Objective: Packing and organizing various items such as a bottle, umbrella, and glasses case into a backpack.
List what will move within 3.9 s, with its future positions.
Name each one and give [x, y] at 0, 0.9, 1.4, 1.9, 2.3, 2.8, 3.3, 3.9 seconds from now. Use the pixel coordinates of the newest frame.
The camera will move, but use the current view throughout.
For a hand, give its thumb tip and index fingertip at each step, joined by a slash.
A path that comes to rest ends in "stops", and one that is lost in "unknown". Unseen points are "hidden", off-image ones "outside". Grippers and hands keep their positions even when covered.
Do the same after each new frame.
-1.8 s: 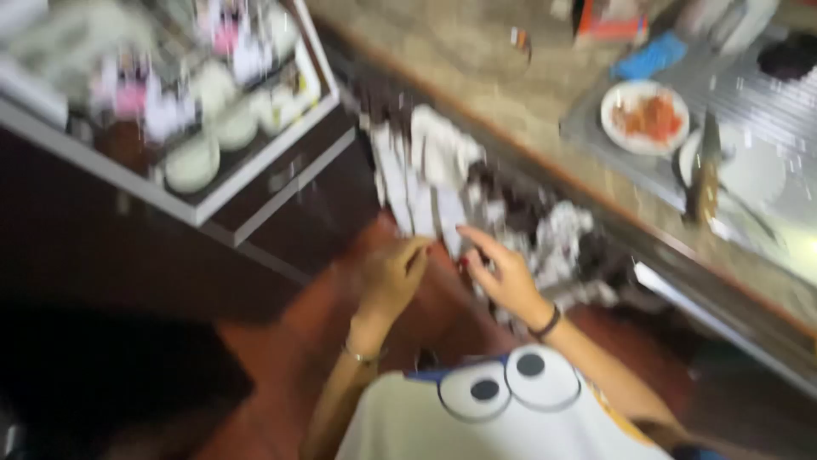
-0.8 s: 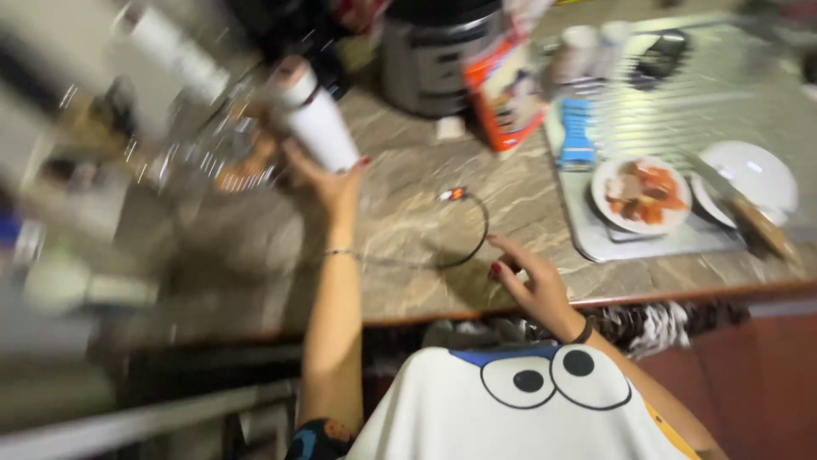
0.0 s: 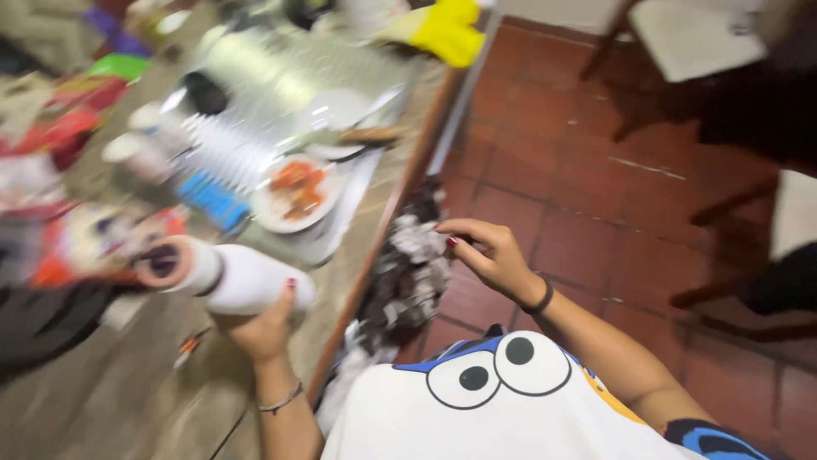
white water bottle: [251, 281] outside outside outside outside outside outside outside
white and pink bottle cap with loop: [176, 264] outside outside outside outside outside outside outside
left hand: [285, 283]/[218, 276] [734, 86]/[756, 43] outside outside outside outside outside outside
right hand: [453, 243]/[441, 229] [791, 24]/outside outside outside outside outside outside outside

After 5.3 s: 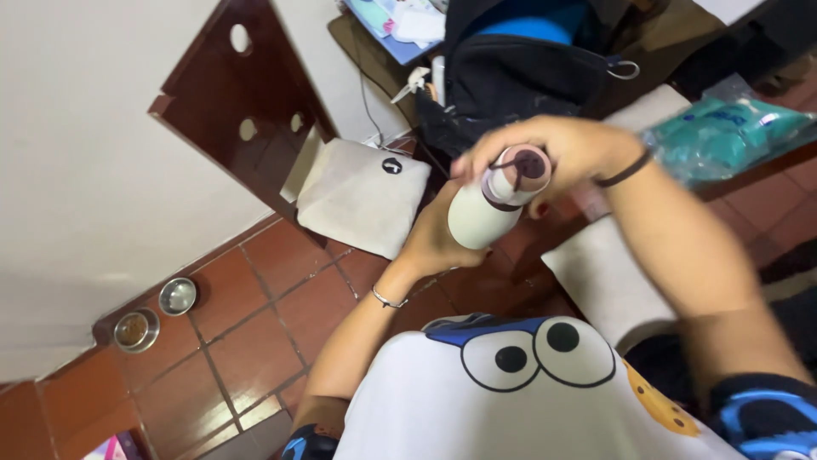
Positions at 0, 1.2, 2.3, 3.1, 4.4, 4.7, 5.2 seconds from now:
white water bottle: [481, 215] [490, 231] [524, 174] outside outside outside outside
white and pink bottle cap with loop: [521, 172] [533, 193] [578, 152] outside outside outside outside
black backpack: [523, 66] [523, 66] [523, 66] [507, 48] [499, 59] [496, 60] [509, 30]
left hand: [487, 253]/[477, 179] [502, 261]/[488, 197] [521, 231]/[525, 169] [517, 157]/[513, 160] [539, 81]/[546, 68] [535, 73]/[531, 75] [549, 31]/[545, 35]
right hand: [532, 222]/[477, 179] [497, 244]/[492, 205] [523, 181]/[556, 157] [702, 6]/outside [632, 5]/outside [586, 22]/outside [597, 39]/[621, 8]

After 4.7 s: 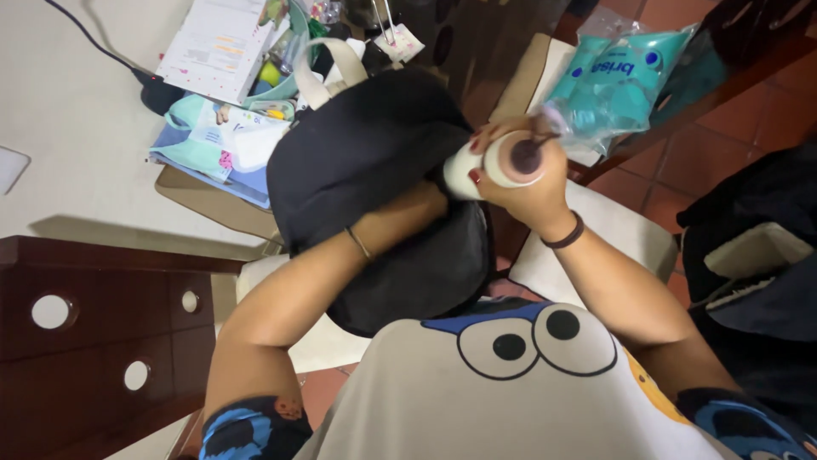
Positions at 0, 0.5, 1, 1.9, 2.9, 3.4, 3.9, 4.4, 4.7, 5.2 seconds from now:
white water bottle: [468, 172] [475, 185] [488, 188] [475, 173] [437, 200] [445, 199] [454, 197] [454, 197] [454, 197] hidden
white and pink bottle cap with loop: [517, 158] [541, 157] [548, 171] [538, 152] [442, 192] [450, 190] [457, 188] [457, 188] [457, 188] hidden
black backpack: [380, 192] [380, 171] [382, 188] [373, 192] [390, 204] [392, 199] [400, 206] [426, 238] [400, 208] [402, 222]
left hand: [434, 202]/[430, 198] [429, 171]/[425, 169] [390, 194]/[388, 193] [443, 207]/[438, 209] [425, 204]/[417, 164] [452, 208]/[442, 183] [471, 337]/[468, 253] [438, 282]/[436, 272] [273, 284]/[274, 279] [327, 286]/[323, 284]
right hand: [473, 173]/[492, 141] [495, 189]/[508, 153] [488, 207]/[501, 175] [475, 169]/[516, 138] [445, 199]/[429, 174] [461, 195]/[448, 186] [515, 191]/[509, 177] [488, 191]/[484, 187] [487, 205]/[486, 175] [456, 184]/[474, 157]

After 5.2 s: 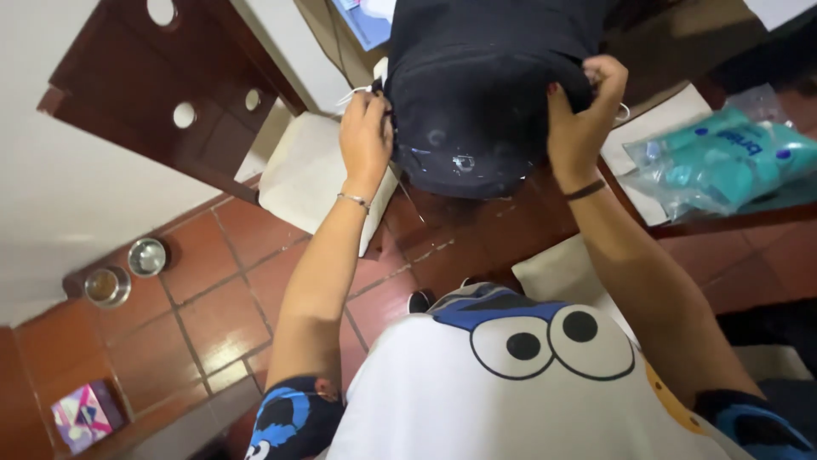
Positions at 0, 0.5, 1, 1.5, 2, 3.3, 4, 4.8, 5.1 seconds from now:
black backpack: [485, 89] [504, 90] [499, 85] [488, 83] [477, 81] [470, 84] [444, 80] [428, 80] [422, 84]
blue folded umbrella: hidden hidden hidden hidden hidden hidden [632, 81] [591, 85] [569, 88]
left hand: [387, 115]/[386, 107] [394, 113]/[387, 105] [394, 94]/[397, 111] [376, 99]/[370, 101] [376, 85]/[372, 98] [476, 69]/[471, 55] [586, 84]/[580, 83] [563, 137]/[566, 109] [558, 144]/[564, 120]
right hand: [550, 86]/[584, 66] [424, 103]/[416, 83] [407, 104]/[409, 87] [405, 116]/[407, 101] [392, 87]/[396, 81] [586, 61]/[594, 76] [589, 123]/[592, 135] [570, 94]/[562, 84] [559, 96]/[549, 83]

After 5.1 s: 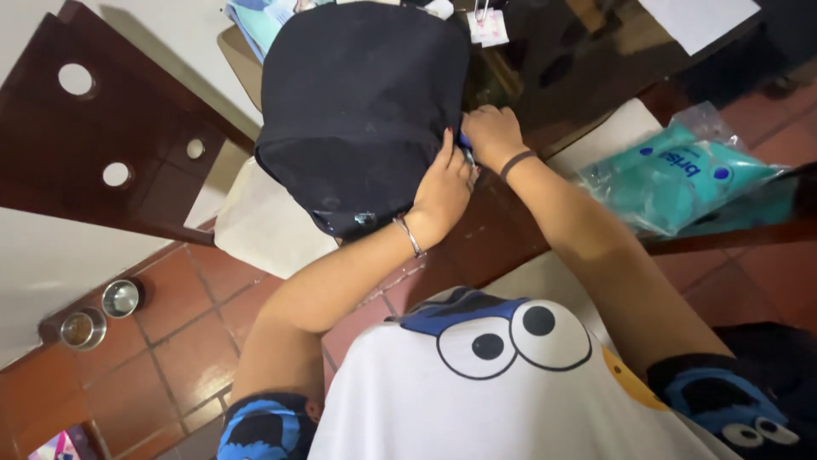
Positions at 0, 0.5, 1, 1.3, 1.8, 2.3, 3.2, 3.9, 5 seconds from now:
black backpack: [364, 118] [363, 110] [389, 96] [395, 99] [369, 108] [369, 108] [369, 108] hidden hidden
blue folded umbrella: [465, 138] [485, 130] [482, 116] [484, 115] [599, 98] [444, 245] outside outside outside
left hand: [466, 190]/[473, 164] [465, 189]/[477, 169] [470, 179]/[484, 155] [468, 179]/[485, 156] [506, 226]/[513, 152] [459, 199]/[476, 174] outside outside outside
right hand: [475, 135]/[465, 123] [492, 119]/[498, 97] [485, 139]/[479, 110] [496, 121]/[498, 95] [649, 87]/[697, 61] [497, 333]/[544, 277] outside outside outside

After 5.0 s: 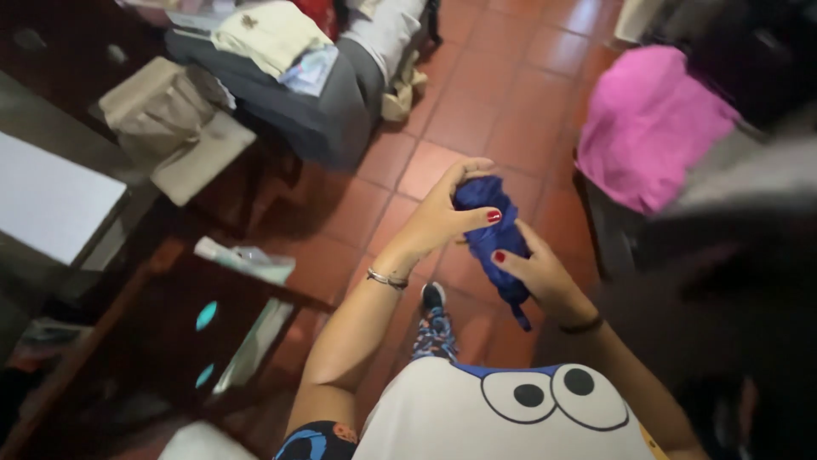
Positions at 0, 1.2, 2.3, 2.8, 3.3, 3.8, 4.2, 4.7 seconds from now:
blue folded umbrella: [493, 236] outside outside outside outside outside hidden hidden
left hand: [491, 212]/[487, 161] outside outside outside outside outside [430, 48]/[424, 56] [451, 149]/[454, 155]
right hand: [502, 249]/[498, 219] outside outside outside outside outside [413, 22]/[404, 22] [415, 132]/[423, 139]

